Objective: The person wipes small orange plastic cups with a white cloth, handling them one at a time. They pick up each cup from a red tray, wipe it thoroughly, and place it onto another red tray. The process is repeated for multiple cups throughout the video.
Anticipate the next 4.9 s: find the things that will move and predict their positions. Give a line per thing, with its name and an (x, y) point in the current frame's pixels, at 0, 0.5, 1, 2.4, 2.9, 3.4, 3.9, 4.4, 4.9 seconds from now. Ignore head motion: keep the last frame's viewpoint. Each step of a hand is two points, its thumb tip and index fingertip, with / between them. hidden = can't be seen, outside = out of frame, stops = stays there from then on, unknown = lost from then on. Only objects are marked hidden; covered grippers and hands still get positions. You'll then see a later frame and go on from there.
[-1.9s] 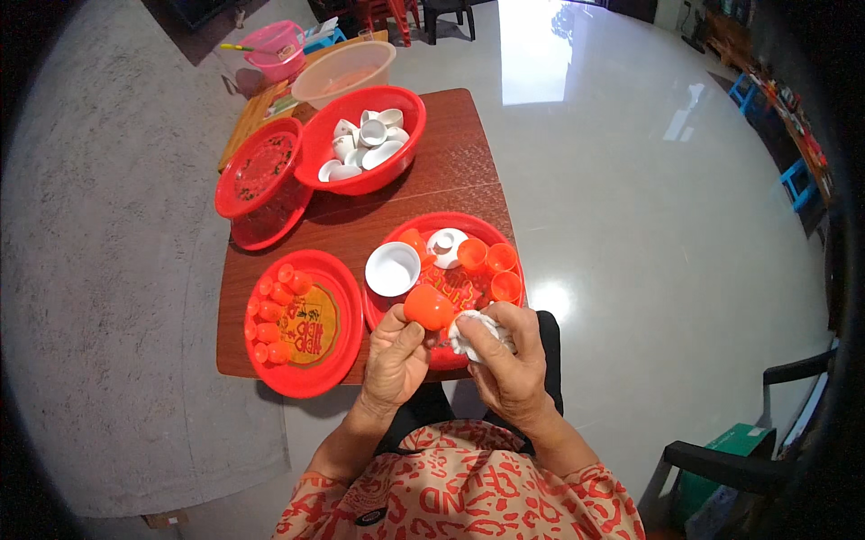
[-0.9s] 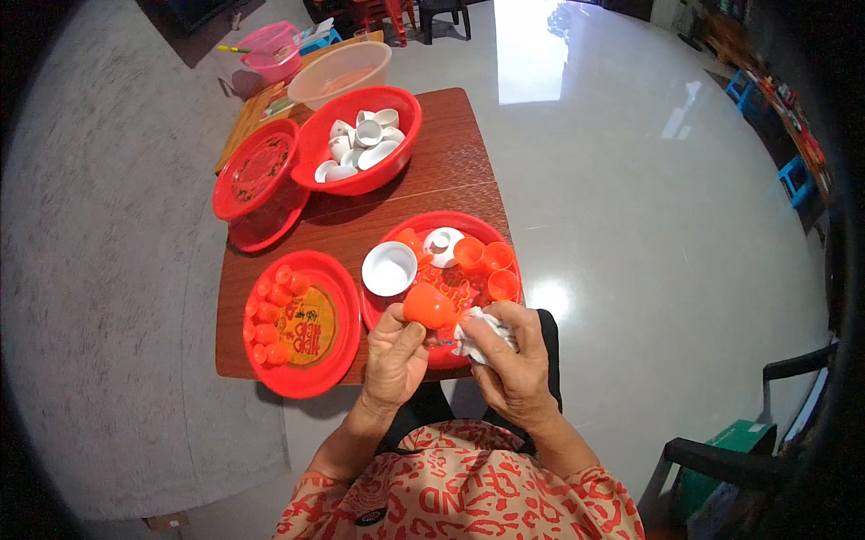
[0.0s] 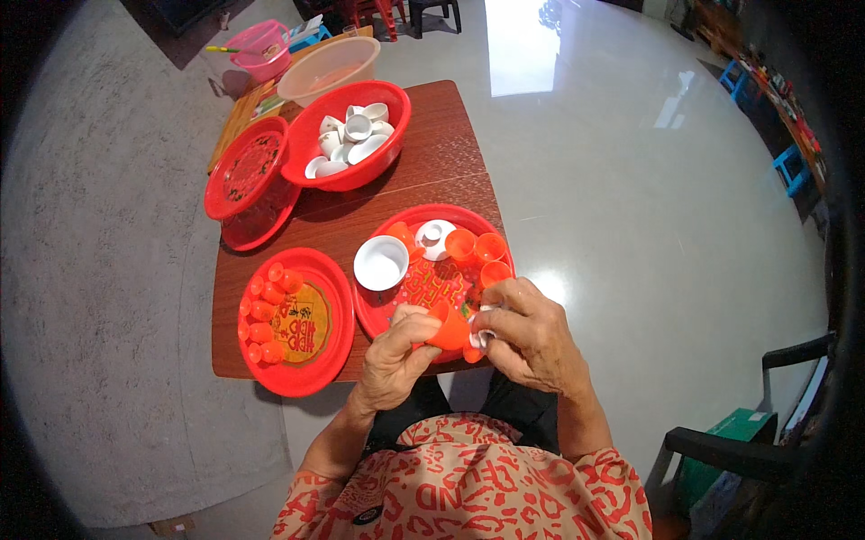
orange plastic stemmed cup: (451, 329) (441, 300) (433, 296) (429, 288) (441, 301) (449, 316) (442, 321) (448, 344) (452, 341)
white cloth: (484, 332) (508, 330) (465, 306) (451, 323) (473, 326) (487, 305) (487, 330) (480, 317) (485, 319)
left hand: (443, 349)/(442, 333) (436, 321)/(435, 311) (424, 313)/(435, 302) (415, 309)/(430, 299) (416, 308)/(433, 297) (421, 315)/(438, 303) (416, 321)/(431, 309) (422, 346)/(439, 334) (431, 347)/(443, 340)
right hand: (491, 339)/(484, 325) (469, 352)/(466, 326) (459, 319)/(459, 292) (442, 301)/(452, 286) (464, 293)/(458, 278) (490, 276)/(483, 263) (484, 333)/(468, 317) (483, 317)/(467, 306) (479, 306)/(464, 297)

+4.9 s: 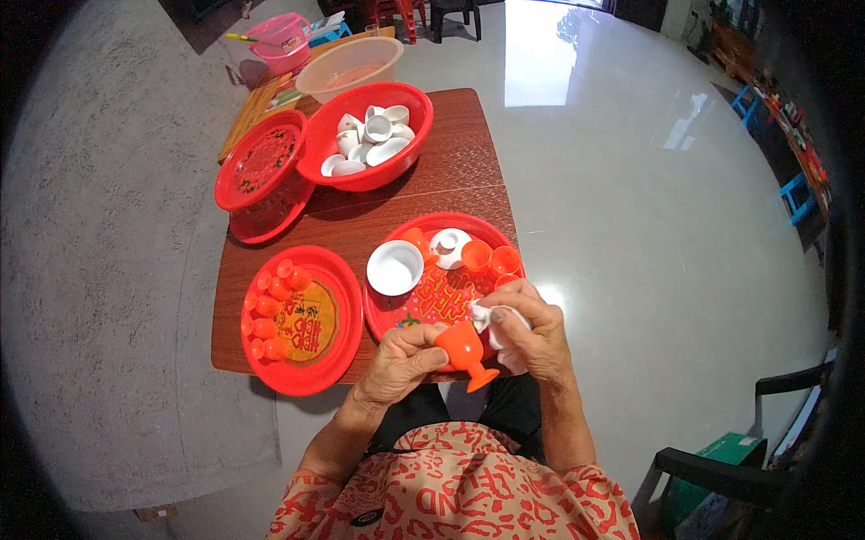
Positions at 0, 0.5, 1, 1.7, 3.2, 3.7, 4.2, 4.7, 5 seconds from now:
orange plastic stemmed cup: (464, 351) (456, 326) (449, 301) (446, 293) (403, 334) (303, 350) (293, 353) (295, 359) (285, 359)
white cloth: (500, 332) (484, 309) (467, 327) (467, 314) (472, 344) (475, 330) stops
left hand: (442, 356)/(455, 350) (454, 340)/(461, 338) (430, 315)/(449, 308) (423, 310)/(437, 298) (418, 351)/(395, 312) (326, 365)/(295, 345) (313, 376)/(287, 363) (316, 376)/(291, 364) (310, 380)/(265, 366)
right hand: (493, 318)/(479, 308) (488, 329)/(484, 310) (462, 347)/(456, 322) (459, 329)/(464, 301) (446, 339)/(445, 301) (318, 361)/(311, 334) (306, 361)/(298, 342) (311, 366)/(304, 342) (357, 379)/(345, 359)

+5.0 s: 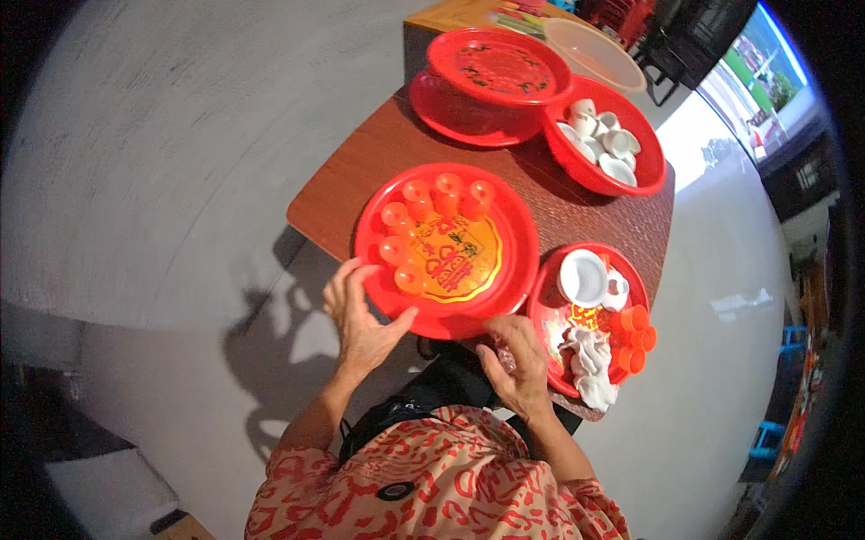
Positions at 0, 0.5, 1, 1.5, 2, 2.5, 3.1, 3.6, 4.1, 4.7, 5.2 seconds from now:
white cloth: (591, 367) (591, 367) (591, 367) (591, 367) (580, 347) (580, 353) (578, 406) (552, 407) (534, 397) (565, 398) (583, 413)
orange plastic stemmed cup: (630, 359) (630, 359) (630, 359) (620, 365) (586, 326) (597, 320) (606, 321) (598, 313) (603, 317) (607, 327) (618, 309)
left hand: (409, 311)/(375, 267) (475, 359)/(484, 338) (588, 369)/(600, 345) (585, 372)/(608, 342) (565, 344)/(587, 302) (564, 327)/(603, 298) (575, 310)/(616, 307) (569, 309)/(604, 310) (581, 315)/(607, 308) (584, 334)/(613, 316) (584, 308)/(628, 303)
right hand: (483, 350)/(490, 327) (514, 411)/(519, 404) (613, 371)/(644, 363) (600, 368)/(631, 362) (562, 371)/(598, 346) (578, 375)/(600, 360) (579, 418)/(587, 396) (557, 422)/(570, 400) (538, 422)/(549, 398) (571, 413)/(584, 391) (585, 422)/(596, 399)

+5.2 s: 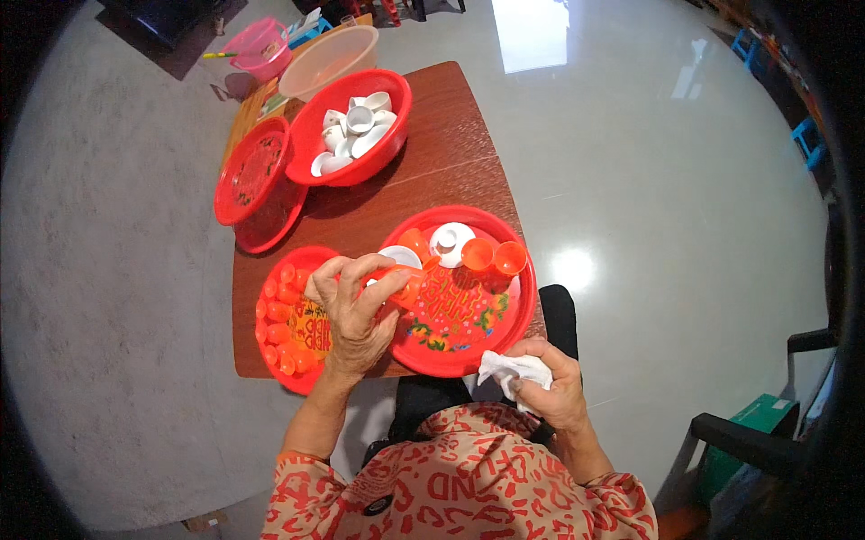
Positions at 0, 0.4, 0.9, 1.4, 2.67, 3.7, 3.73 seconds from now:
white cloth: (514, 374) (526, 328) (484, 346) (485, 331) (501, 362) (505, 359) (498, 359)
orange plastic stemmed cup: (401, 288) (447, 319) (451, 338) (450, 337) (458, 343) (461, 352) (460, 352)
left hand: (394, 303)/(405, 274) (456, 339)/(439, 294) (465, 364)/(461, 315) (463, 365)/(461, 316) (468, 368)/(468, 324) (468, 377)/(472, 330) (468, 377)/(473, 330)
right hand: (515, 385)/(508, 357) (517, 340)/(523, 310) (488, 361)/(474, 341) (483, 340)/(475, 323) (486, 369)/(476, 345) (512, 371)/(503, 352) (506, 371)/(497, 352)

